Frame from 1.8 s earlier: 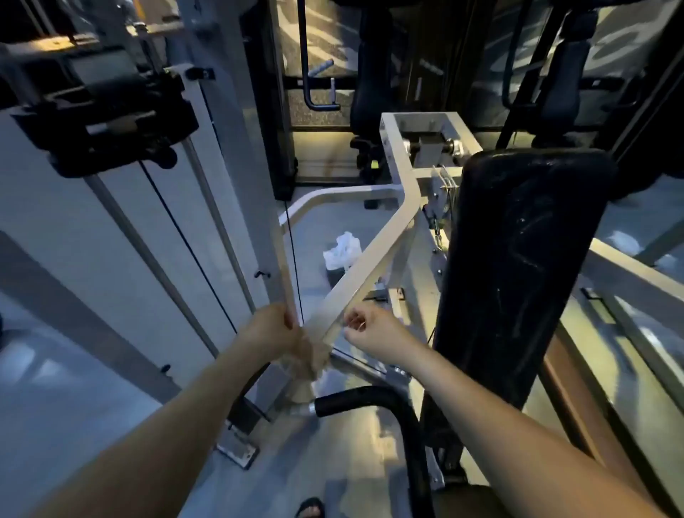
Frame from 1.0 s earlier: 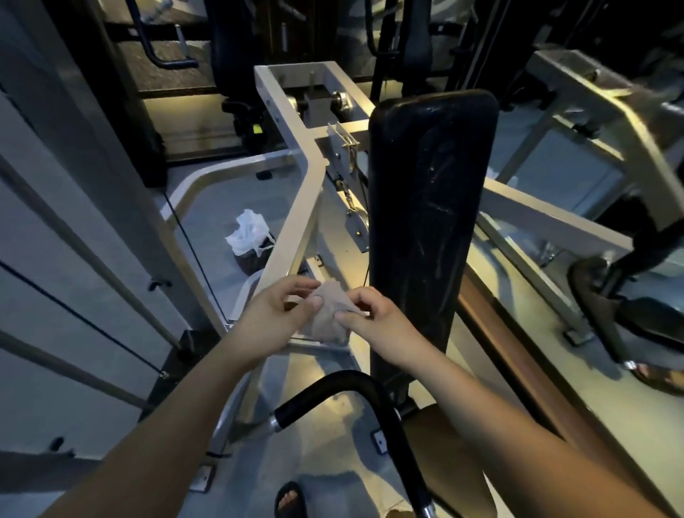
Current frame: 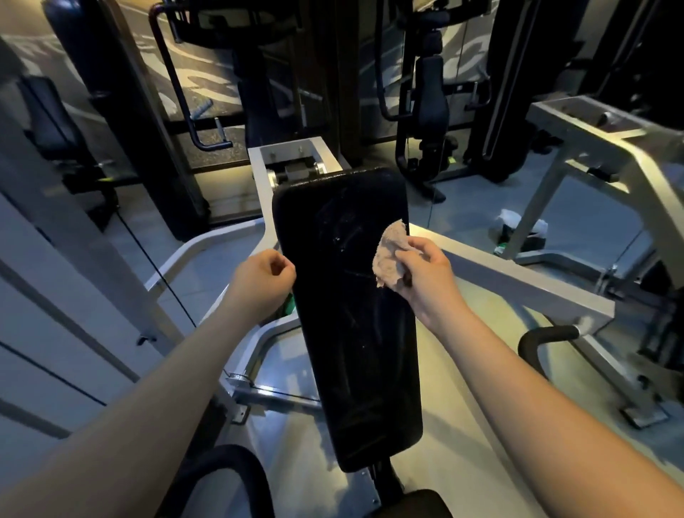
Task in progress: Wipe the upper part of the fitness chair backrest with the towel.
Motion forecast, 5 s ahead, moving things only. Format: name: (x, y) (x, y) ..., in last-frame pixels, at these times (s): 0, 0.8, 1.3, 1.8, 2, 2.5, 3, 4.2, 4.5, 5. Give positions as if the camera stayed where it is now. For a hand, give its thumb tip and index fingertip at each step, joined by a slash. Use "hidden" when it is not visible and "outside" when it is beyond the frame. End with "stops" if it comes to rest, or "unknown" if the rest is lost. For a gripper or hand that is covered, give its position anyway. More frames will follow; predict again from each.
small beige towel: (390, 256) (399, 158) (379, 174) (374, 170) (366, 169) (334, 177) (341, 174) (394, 169) (406, 212) (392, 179)
left hand: (288, 268)/(288, 276) (302, 207)/(284, 173) (293, 211)/(287, 174) (288, 211)/(287, 178) (288, 212)/(287, 177) (290, 210)/(286, 176) (291, 209)/(287, 177) (283, 213)/(289, 182) stops
right hand: (397, 254)/(396, 243) (403, 174)/(397, 167) (384, 167)/(381, 178) (373, 157)/(364, 164) (370, 154)/(372, 177) (333, 166)/(334, 178) (344, 167)/(341, 174) (401, 170)/(397, 180) (413, 218)/(406, 216) (400, 176)/(400, 169)

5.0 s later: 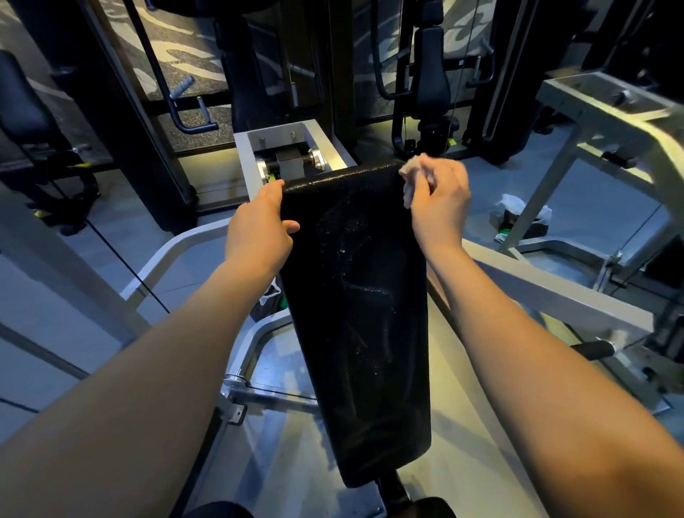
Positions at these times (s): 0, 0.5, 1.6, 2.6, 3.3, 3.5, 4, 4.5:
small beige towel: (409, 178) (399, 211) (380, 191) (361, 193) (372, 195) (336, 221) (323, 231) (316, 232)
left hand: (273, 222)/(282, 180) (283, 221)/(281, 180) (280, 223)/(282, 180) (279, 223)/(279, 178) (281, 223)/(281, 180) (283, 223)/(281, 180) stops
right hand: (420, 175)/(420, 166) (407, 220)/(394, 212) (387, 207)/(377, 199) (375, 199)/(365, 200) (389, 202)/(374, 197) (349, 236)/(335, 224) (336, 238)/(321, 227) (331, 231)/(321, 232)

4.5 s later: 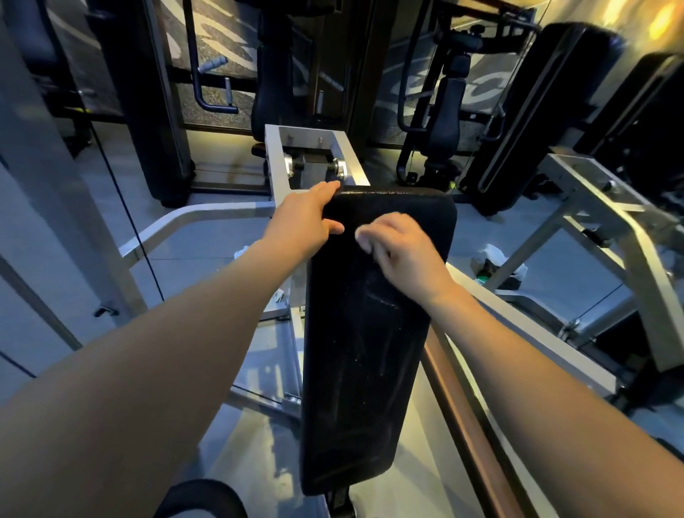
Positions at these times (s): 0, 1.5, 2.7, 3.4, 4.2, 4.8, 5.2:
small beige towel: (364, 239) (430, 193) (290, 231) (309, 191) (335, 246) (336, 218) (332, 266)
left hand: (340, 224)/(336, 179) (325, 244)/(314, 206) (256, 264)/(266, 257) (297, 276)/(304, 255) (310, 271)/(312, 244) (308, 273)/(309, 246) (301, 289)/(314, 264)
right hand: (379, 241)/(368, 240) (449, 207)/(426, 198) (304, 250)/(294, 251) (322, 216)/(304, 186) (343, 245)/(335, 228) (344, 223)/(337, 210) (342, 273)/(330, 257)

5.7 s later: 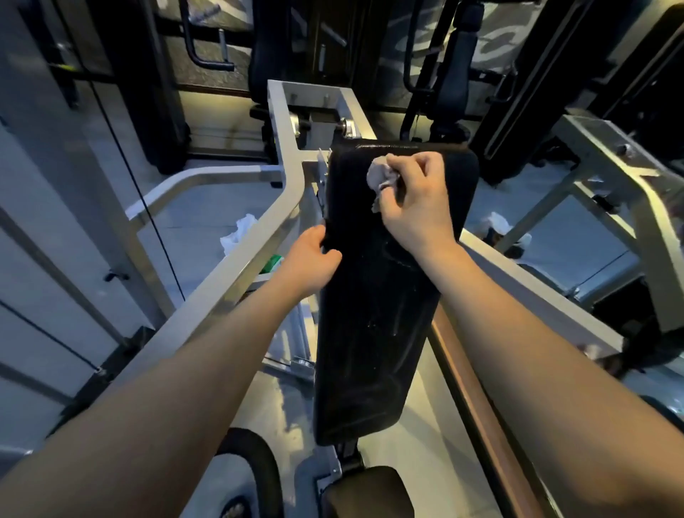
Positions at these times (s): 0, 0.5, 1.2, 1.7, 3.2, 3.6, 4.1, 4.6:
small beige towel: (382, 178) (377, 154) (369, 182) (385, 162) (389, 259) (410, 198) (432, 160) (427, 188)
left hand: (336, 253)/(343, 239) (339, 256)/(335, 236) (343, 247)/(338, 237) (339, 248)/(336, 243) (359, 221)/(359, 149) (355, 223)/(357, 150) (352, 224)/(358, 150) (350, 226)/(358, 150)
right hand: (387, 187)/(390, 165) (391, 161)/(382, 155) (381, 196)/(370, 187) (399, 177)/(395, 166) (404, 266)/(394, 255) (431, 213)/(417, 197) (450, 175)/(441, 156) (441, 206)/(432, 187)

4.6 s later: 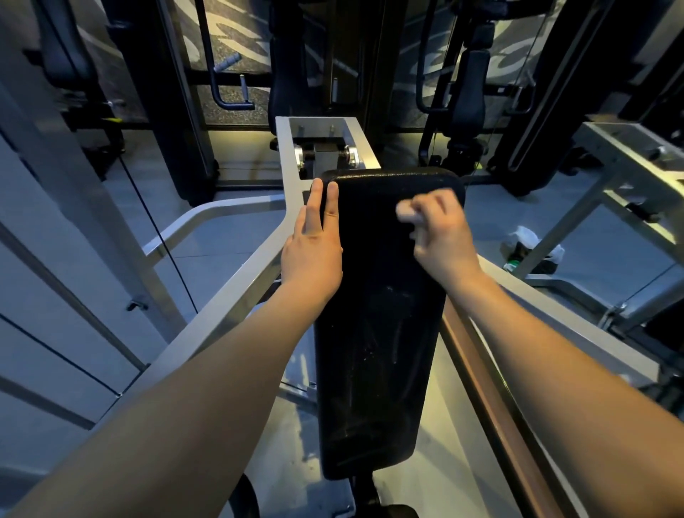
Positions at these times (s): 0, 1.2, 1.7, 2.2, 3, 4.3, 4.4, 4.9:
small beige towel: (407, 213) (438, 184) (415, 282) (424, 259) (455, 260) (461, 175) (462, 174) (443, 277)
left hand: (331, 255)/(330, 182) (372, 238)/(378, 166) (367, 235)/(378, 168) (361, 241)/(377, 169) (408, 237)/(421, 163) stops
right hand: (424, 230)/(411, 211) (454, 201)/(444, 185) (428, 298)/(419, 279) (443, 279)/(429, 258) (464, 275)/(458, 261) (469, 172)/(452, 166) (466, 169)/(450, 172) (450, 269)/(445, 270)

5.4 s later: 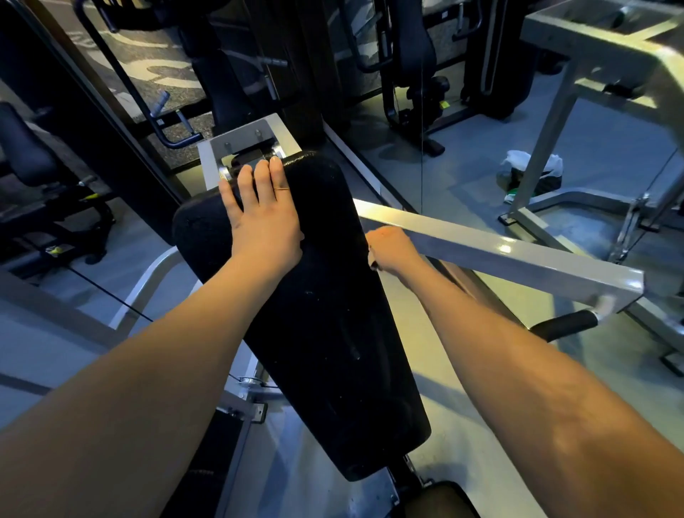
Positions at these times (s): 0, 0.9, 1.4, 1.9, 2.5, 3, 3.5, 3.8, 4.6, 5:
small beige towel: (371, 256) (383, 294) (374, 295) (346, 322) (327, 310) (310, 321) (305, 325) (330, 270) (297, 316) (324, 276)
left hand: (302, 238)/(270, 158) (299, 236)/(269, 158) (296, 232)/(266, 158) (251, 343)/(228, 289) (260, 351)/(232, 295) stops
right hand: (377, 248)/(372, 247) (387, 285)/(383, 288) (384, 269)/(381, 276) (354, 332)/(343, 321) (339, 319)/(331, 307) (324, 330)/(313, 319) (309, 322)/(311, 319) (334, 268)/(336, 252) (306, 333)/(295, 313) (332, 280)/(331, 259)

